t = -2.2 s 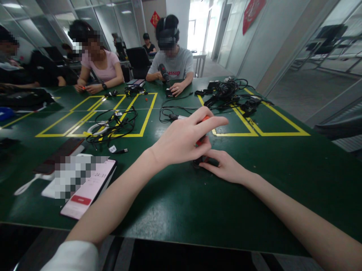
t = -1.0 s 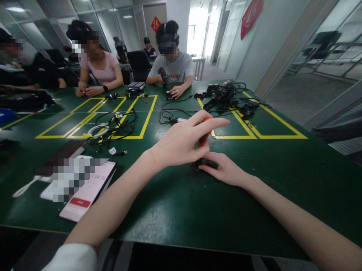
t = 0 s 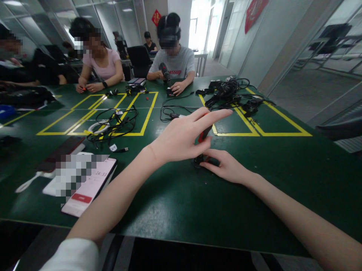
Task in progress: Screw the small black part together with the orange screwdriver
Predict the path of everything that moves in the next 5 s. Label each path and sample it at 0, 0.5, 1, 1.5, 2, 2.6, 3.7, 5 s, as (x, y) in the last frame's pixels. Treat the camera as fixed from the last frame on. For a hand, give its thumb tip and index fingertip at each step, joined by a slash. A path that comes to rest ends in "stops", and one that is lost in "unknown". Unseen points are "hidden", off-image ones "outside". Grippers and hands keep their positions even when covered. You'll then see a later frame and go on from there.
left hand: (206, 136)/(232, 114) (206, 136)/(228, 118) (205, 137)/(231, 117) (205, 137)/(232, 118) (207, 137)/(236, 114) (205, 138)/(239, 114) (210, 139)/(241, 112) (204, 140)/(238, 114)

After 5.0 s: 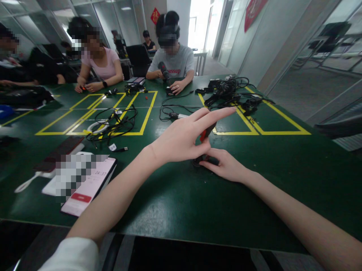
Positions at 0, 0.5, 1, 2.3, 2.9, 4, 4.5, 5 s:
left hand: (204, 139)/(237, 113) (206, 138)/(234, 113) (206, 138)/(225, 113) (206, 139)/(226, 112) (204, 137)/(220, 123) (201, 135)/(229, 114) stops

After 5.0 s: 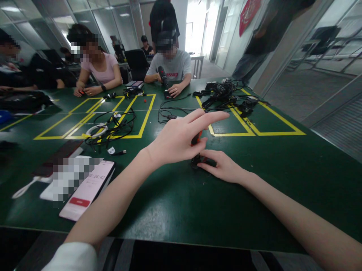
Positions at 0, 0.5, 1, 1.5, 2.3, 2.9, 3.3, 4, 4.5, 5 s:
left hand: (200, 137)/(224, 119) (198, 140)/(223, 122) (199, 136)/(223, 123) (205, 128)/(214, 135) (214, 125)/(208, 122) (206, 119)/(205, 121) (206, 114)/(205, 125) (209, 119)/(204, 122) (207, 115)/(200, 122) (208, 111)/(202, 124)

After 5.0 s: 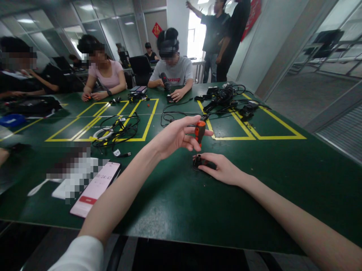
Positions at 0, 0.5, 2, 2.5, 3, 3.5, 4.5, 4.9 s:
left hand: (208, 117)/(203, 129) (211, 119)/(206, 131) (210, 121)/(206, 126) (206, 115)/(204, 128) (207, 114)/(205, 129) (214, 121)/(204, 134) (209, 118)/(205, 130) (205, 108)/(201, 132)

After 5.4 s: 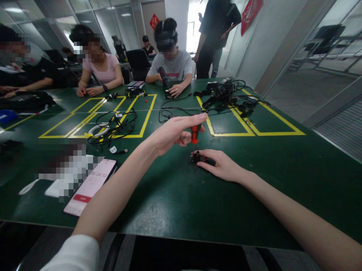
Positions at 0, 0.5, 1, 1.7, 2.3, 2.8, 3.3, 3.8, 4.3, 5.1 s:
left hand: (212, 113)/(204, 129) (209, 115)/(205, 126) (210, 115)/(205, 127) (207, 115)/(204, 126) (202, 106)/(201, 128) (198, 109)/(200, 130) (205, 112)/(201, 129) (208, 116)/(203, 129) (205, 114)/(201, 128) (213, 118)/(204, 129)

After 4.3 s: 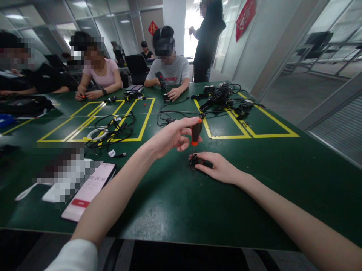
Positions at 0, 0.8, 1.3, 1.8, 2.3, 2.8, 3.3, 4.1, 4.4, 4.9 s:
orange and black screwdriver: (195, 139) (194, 140) (192, 138) (193, 137) (192, 139) (192, 139) (194, 139) (197, 139) (192, 139) (176, 158)
left hand: (202, 118)/(199, 132) (209, 122)/(201, 133) (202, 114)/(196, 133) (197, 110)/(199, 134) (203, 117)/(199, 134) (202, 119)/(199, 131) (200, 118)/(198, 131) (207, 121)/(204, 133) (211, 120)/(201, 137) (190, 138)/(186, 141)

